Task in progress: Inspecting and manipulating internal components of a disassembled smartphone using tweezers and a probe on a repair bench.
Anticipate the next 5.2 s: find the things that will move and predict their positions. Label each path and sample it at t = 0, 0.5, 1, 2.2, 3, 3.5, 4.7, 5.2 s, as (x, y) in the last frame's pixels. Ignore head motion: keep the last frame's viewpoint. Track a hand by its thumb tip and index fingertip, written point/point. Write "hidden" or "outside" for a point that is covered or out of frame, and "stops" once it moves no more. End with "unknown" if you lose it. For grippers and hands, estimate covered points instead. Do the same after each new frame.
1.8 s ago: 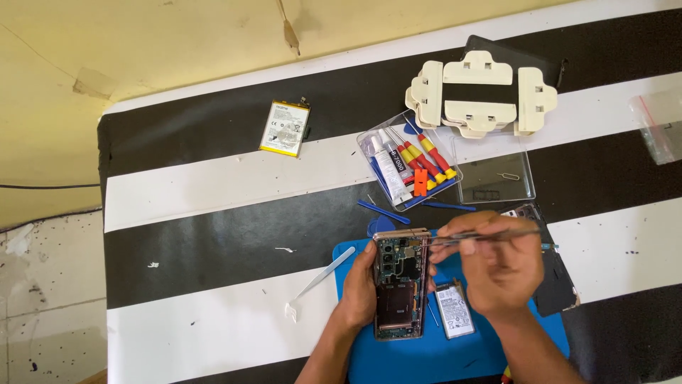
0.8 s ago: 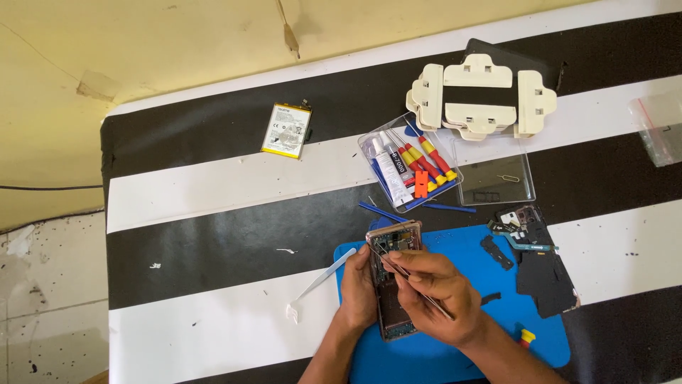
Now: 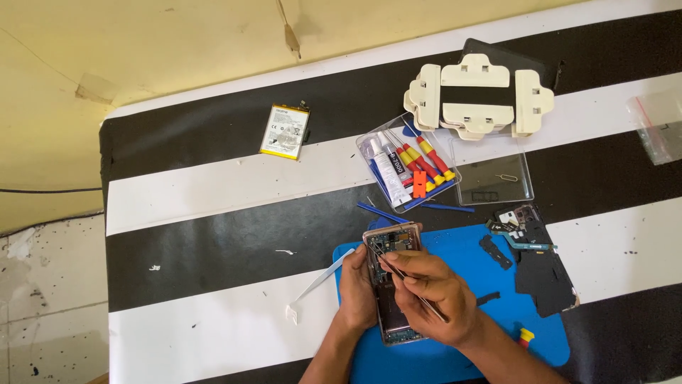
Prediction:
opened pink smartphone: (395, 284) (392, 282) (397, 286) (401, 302) (405, 304) (407, 302) stops
silver metal tweezers: (413, 290) (400, 290) (449, 262) (443, 242) (434, 246) (436, 253) (447, 237) (450, 239)
left hand: (361, 248)/(389, 243) (359, 243)/(386, 243) (365, 243)/(398, 243) (375, 242)/(410, 234) (379, 247)/(403, 255) (391, 269)/(409, 243) (402, 273)/(420, 235) (396, 272)/(418, 239)
right hand: (394, 288)/(410, 281) (385, 287)/(394, 280) (437, 264)/(451, 254) (429, 246)/(446, 236) (418, 251)/(431, 239) (417, 252)/(428, 245) (427, 240)/(439, 231) (430, 241)/(446, 232)

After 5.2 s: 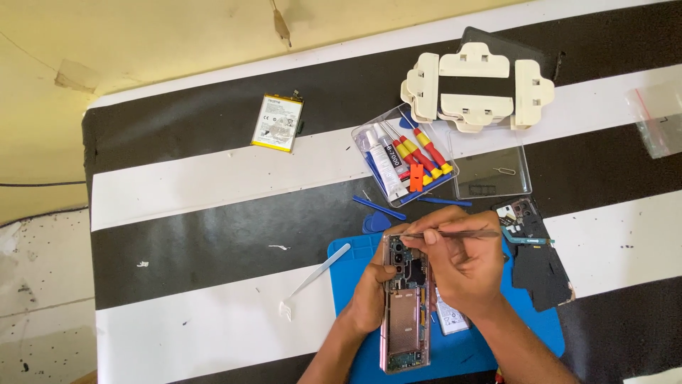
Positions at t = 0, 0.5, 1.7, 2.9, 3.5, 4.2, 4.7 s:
right hand: (427, 237)/(444, 227) (427, 236)/(437, 227) (426, 245)/(447, 237) (436, 233)/(462, 229) (429, 233)/(453, 231) (419, 232)/(435, 228) (416, 235)/(434, 232)

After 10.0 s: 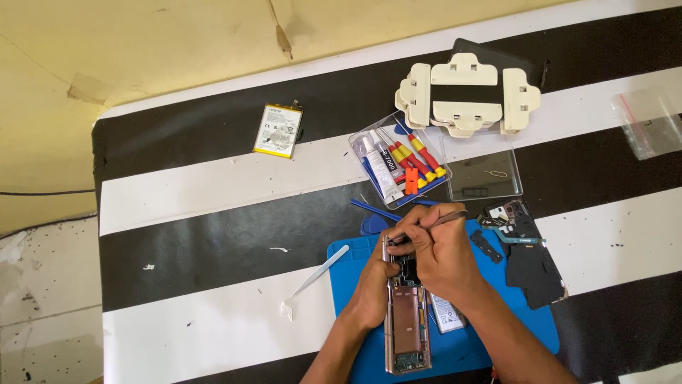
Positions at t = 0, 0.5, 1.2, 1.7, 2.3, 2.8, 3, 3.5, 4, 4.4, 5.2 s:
left hand: (393, 267)/(410, 239) (394, 267)/(409, 241) (372, 235)/(410, 227) (377, 236)/(405, 238) (375, 232)/(405, 228) (377, 233)/(401, 236) (376, 231)/(403, 233) (372, 230)/(400, 231) (377, 228)/(411, 236) (377, 230)/(407, 240) (377, 230)/(402, 260)
right hand: (408, 228)/(424, 224) (409, 230)/(423, 227) (410, 231)/(425, 225) (406, 233)/(413, 233) (404, 233)/(398, 237) (403, 235)/(401, 235) (405, 233)/(417, 229) (404, 236)/(416, 232) (411, 236)/(423, 236) (404, 241)/(414, 245) (402, 241)/(413, 241)

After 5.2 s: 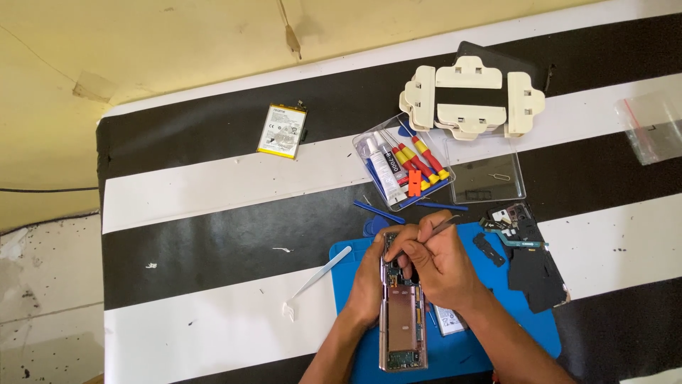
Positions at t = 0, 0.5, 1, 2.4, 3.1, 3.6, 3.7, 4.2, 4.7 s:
opened pink smartphone: (403, 300) (402, 300) (398, 298) (397, 299) (393, 298) (391, 301) (390, 302) (378, 303) (383, 310)
silver metal tweezers: (425, 236) (425, 239) (426, 239) (429, 235) (423, 236) (454, 219) (469, 211) (494, 197) (453, 261)
left hand: (380, 231)/(404, 261) (381, 230)/(402, 262) (376, 229)/(409, 235) (380, 228)/(410, 238) (373, 225)/(414, 264) (376, 228)/(419, 239) (378, 228)/(417, 238) (362, 231)/(406, 238) (372, 241)/(421, 250)
right hand: (405, 242)/(417, 243) (405, 241)/(417, 242) (407, 244)/(422, 246) (414, 238)/(420, 236) (408, 239)/(416, 238) (440, 213)/(448, 217) (453, 208)/(455, 211) (482, 198)/(486, 190) (427, 269)/(434, 257)

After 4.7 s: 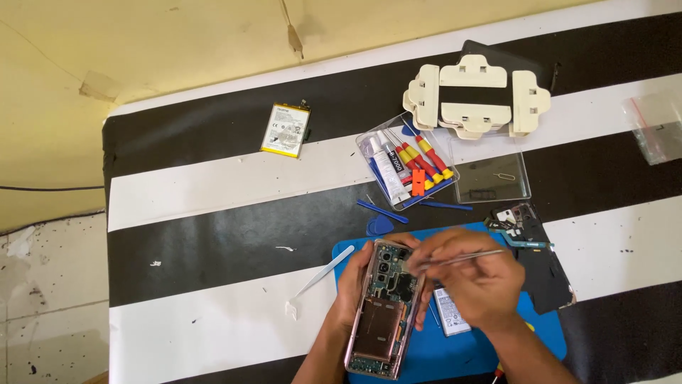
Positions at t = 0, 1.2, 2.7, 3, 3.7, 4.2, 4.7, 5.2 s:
opened pink smartphone: (385, 308) (379, 292) (365, 286) (362, 284) (378, 292) (379, 285) (372, 287) (372, 288)
silver metal tweezers: (456, 259) (451, 248) (435, 229) (431, 229) (448, 232) (414, 284) (409, 302) (416, 296)
left hand: (375, 239)/(423, 248) (343, 236)/(382, 226) (328, 225)/(363, 212) (320, 226)/(355, 209) (340, 234)/(387, 225) (333, 226)/(371, 214) (325, 241)/(366, 223) (326, 242)/(369, 225)
right hand: (429, 268)/(436, 255) (443, 254)/(448, 239) (423, 222)/(429, 226) (422, 226)/(426, 228) (435, 238)/(444, 231) (399, 294)/(410, 279) (393, 305)/(395, 289) (402, 305)/(398, 290)

